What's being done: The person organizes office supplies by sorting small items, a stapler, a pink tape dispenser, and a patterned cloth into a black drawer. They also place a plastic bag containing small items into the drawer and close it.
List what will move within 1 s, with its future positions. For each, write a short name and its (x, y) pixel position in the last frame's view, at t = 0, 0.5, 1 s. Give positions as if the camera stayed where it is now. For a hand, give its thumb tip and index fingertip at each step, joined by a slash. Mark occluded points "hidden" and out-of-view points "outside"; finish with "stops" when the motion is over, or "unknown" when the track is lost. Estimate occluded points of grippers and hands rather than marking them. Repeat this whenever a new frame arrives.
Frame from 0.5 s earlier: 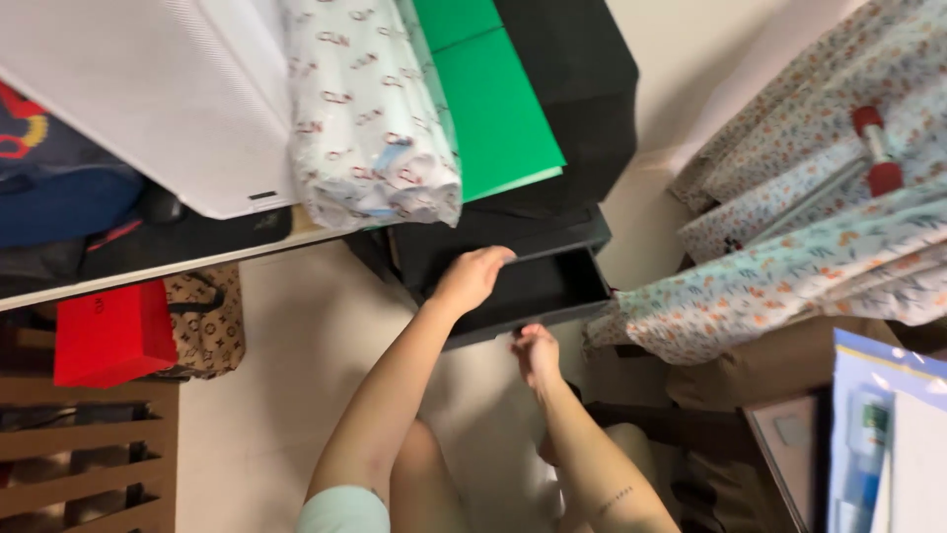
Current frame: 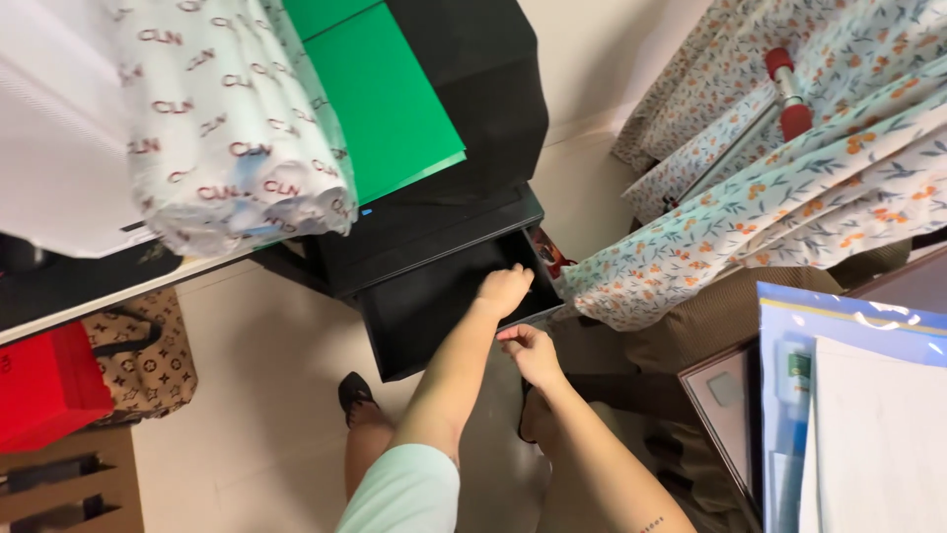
black plastic drawer: (451, 306) (474, 291) (462, 270)
left hand: (520, 288)/(520, 282) (467, 318)/(461, 256) (405, 271)/(402, 246)
right hand: (507, 347)/(501, 339) (505, 321)/(494, 313) (469, 306)/(465, 296)

